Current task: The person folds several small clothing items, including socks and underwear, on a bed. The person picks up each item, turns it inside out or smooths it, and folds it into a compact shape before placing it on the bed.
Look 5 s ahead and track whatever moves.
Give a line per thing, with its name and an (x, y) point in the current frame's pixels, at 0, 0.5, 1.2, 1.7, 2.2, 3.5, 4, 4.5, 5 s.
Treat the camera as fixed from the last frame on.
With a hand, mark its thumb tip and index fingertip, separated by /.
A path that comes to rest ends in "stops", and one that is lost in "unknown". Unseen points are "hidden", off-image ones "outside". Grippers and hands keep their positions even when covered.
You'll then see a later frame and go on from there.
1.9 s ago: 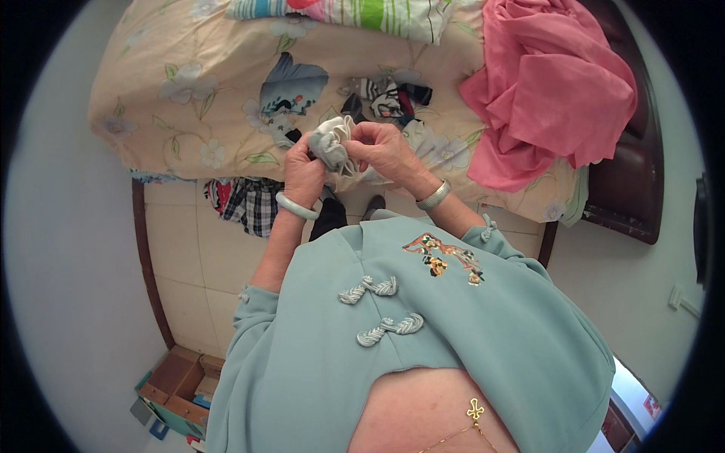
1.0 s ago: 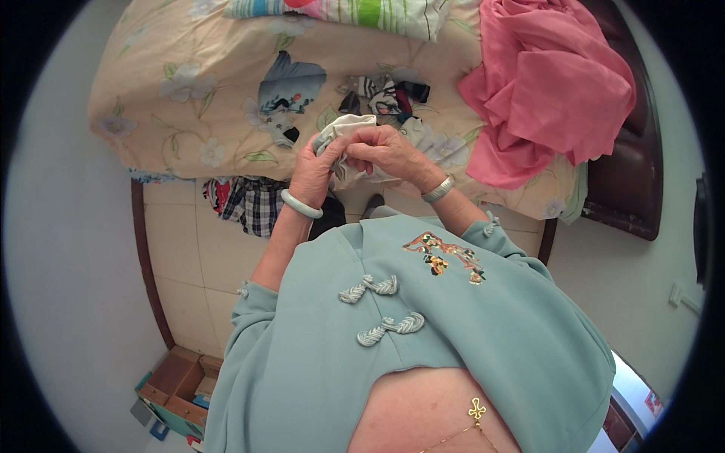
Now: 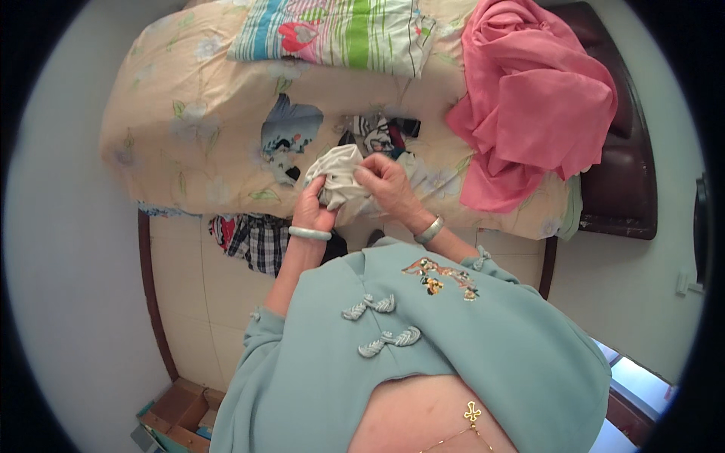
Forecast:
white socks with grey toes: (338, 174) (345, 173) (350, 175) (369, 189) (375, 161) (406, 168) (414, 171) stops
cartoon-print socks with blue toes: (376, 138) (376, 138) (376, 138) (376, 138) (376, 138) (376, 138) (371, 139) (378, 145) (374, 154)
left hand: (319, 175)/(328, 166) (337, 179)/(334, 163) (330, 169)/(340, 162) (338, 165)/(373, 166) (359, 150)/(387, 141) (389, 179)/(386, 175) (321, 178)/(321, 176) (281, 178)/(271, 181) (286, 158)/(287, 154)
right hand: (357, 174)/(359, 176) (363, 160)/(363, 160) (369, 172)/(364, 173) (365, 149)/(360, 154) (415, 139)/(392, 137) (406, 175)/(417, 158) (370, 146)/(370, 137) (367, 132)/(371, 129) (376, 164)/(383, 146)

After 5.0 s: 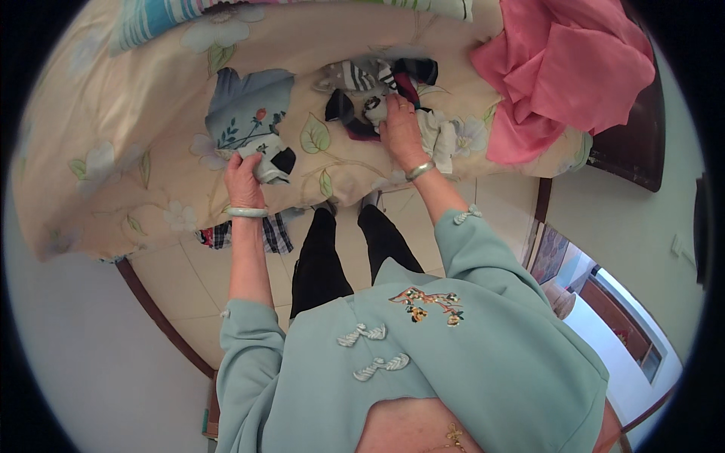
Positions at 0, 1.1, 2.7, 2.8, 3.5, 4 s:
cartoon-print socks with blue toes: (377, 110) (351, 164) (397, 196) (397, 198) (380, 242) (358, 221)
left hand: (257, 151)/(255, 144) (332, 173)/(333, 153) (342, 211)/(344, 183) (340, 216)/(344, 188) (261, 242)/(286, 233) (247, 232)/(269, 224)
right hand: (382, 122)/(389, 97) (369, 159)/(370, 141) (397, 154)/(363, 158) (405, 145)/(364, 149) (461, 150)/(438, 161) (428, 145)/(416, 137)

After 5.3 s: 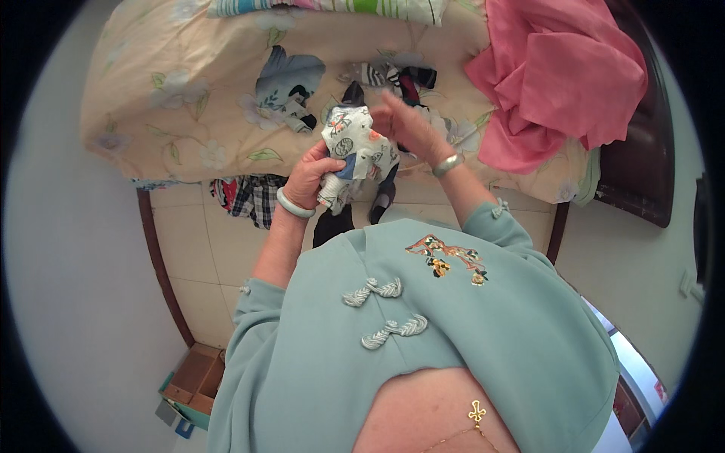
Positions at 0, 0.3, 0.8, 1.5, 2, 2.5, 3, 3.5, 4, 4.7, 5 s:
cartoon-print socks with blue toes: (353, 149) (357, 145) (351, 152) (351, 142) (351, 125) (295, 146) (315, 141) (340, 138) (342, 147) (298, 120) (320, 103)
left hand: (342, 167)/(351, 138) (344, 160)/(349, 141) (315, 141)/(321, 133) (276, 133)/(287, 131) (278, 136)/(285, 135) (270, 115)/(285, 93) (236, 141)/(239, 126) (324, 132)/(326, 119) (332, 140)/(339, 127) (297, 119)/(298, 111) (310, 102)/(315, 94)
right hand: (384, 98)/(368, 113) (364, 127)/(358, 129) (365, 147)/(352, 141) (413, 144)/(403, 141) (427, 98)/(418, 95) (370, 132)/(355, 135) (361, 114)/(351, 119) (346, 134)/(343, 142) (359, 108)/(353, 115) (377, 109)/(361, 105) (344, 107)/(323, 92)

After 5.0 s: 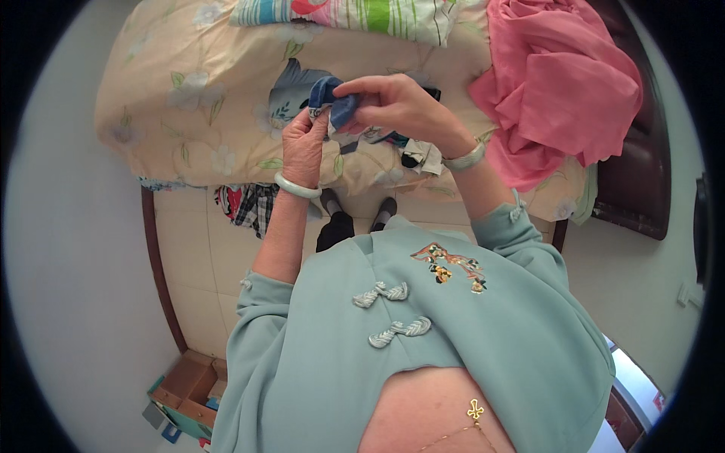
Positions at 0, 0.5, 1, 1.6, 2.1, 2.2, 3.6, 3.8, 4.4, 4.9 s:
cartoon-print socks with blue toes: (338, 111) (321, 100) (343, 100) (354, 96) (338, 91) (338, 94) (349, 121) (354, 128) (358, 142) (385, 144)
left hand: (327, 111)/(332, 104) (301, 82)/(309, 81) (300, 67)/(322, 58) (299, 69)/(317, 56) (276, 78)/(299, 59) (276, 76)/(301, 56) (308, 98)/(322, 87) (315, 111)/(328, 106) (322, 117)/(335, 109) (377, 150)/(383, 136)
right hand: (361, 115)/(342, 101) (378, 35)/(392, 37) (311, 53)/(318, 63) (374, 71)/(363, 61) (381, 105)/(371, 104) (377, 110)/(365, 107) (370, 122)/(360, 128) (370, 122)/(363, 125) (371, 165)/(364, 154) (395, 119)/(388, 118)

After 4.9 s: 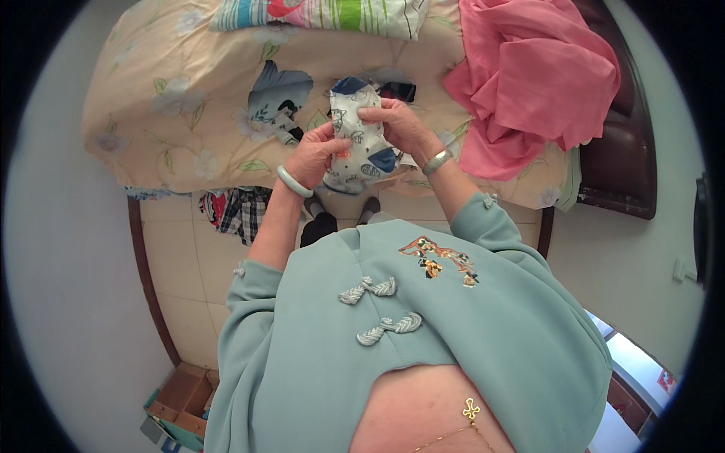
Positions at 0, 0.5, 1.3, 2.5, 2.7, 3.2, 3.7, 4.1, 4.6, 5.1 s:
cartoon-print socks with blue toes: (357, 136) (348, 152) (337, 140) (344, 157) (346, 159) (348, 164) (348, 163) (365, 183) (357, 171) (328, 163)
left hand: (348, 141)/(354, 129) (346, 150)/(356, 148) (331, 142)/(333, 126) (350, 153)/(349, 150) (344, 153)/(346, 150) (345, 162)/(347, 157) (330, 158)/(340, 151) (344, 173)/(365, 166) (349, 169)/(361, 162) (320, 168)/(323, 164)
right hand: (365, 110)/(359, 110) (360, 115)/(348, 105) (372, 145)/(365, 129) (354, 151)/(349, 150) (358, 146)/(352, 147) (359, 144)/(357, 151) (363, 145)/(362, 152) (353, 151)/(353, 160) (363, 173)/(353, 166) (345, 149)/(344, 151)

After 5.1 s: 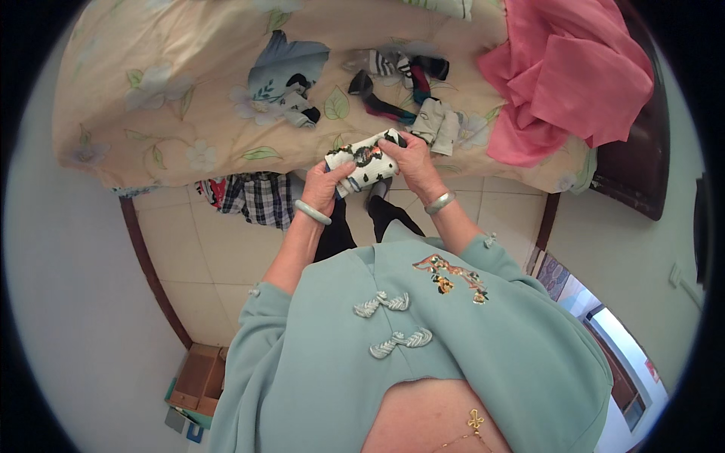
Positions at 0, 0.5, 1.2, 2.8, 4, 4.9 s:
cartoon-print socks with blue toes: (364, 162) (260, 125) (252, 122) stops
pale grey sock with black heel and toe: (298, 101) (297, 101) (312, 107) (304, 102) stops
grey and white striped socks: (385, 63) (385, 63) (385, 63) (389, 72) (413, 110) (426, 159)
left hand: (351, 163)/(351, 156) (256, 139)/(261, 139) (305, 100)/(306, 96) (345, 57)/(349, 55) (357, 87)/(380, 84) (406, 124)/(407, 120)
right hand: (380, 142)/(378, 143) (318, 116)/(328, 108) (324, 138)/(323, 141) (424, 78)/(415, 75) (426, 114)/(418, 112) (456, 112)/(448, 120)

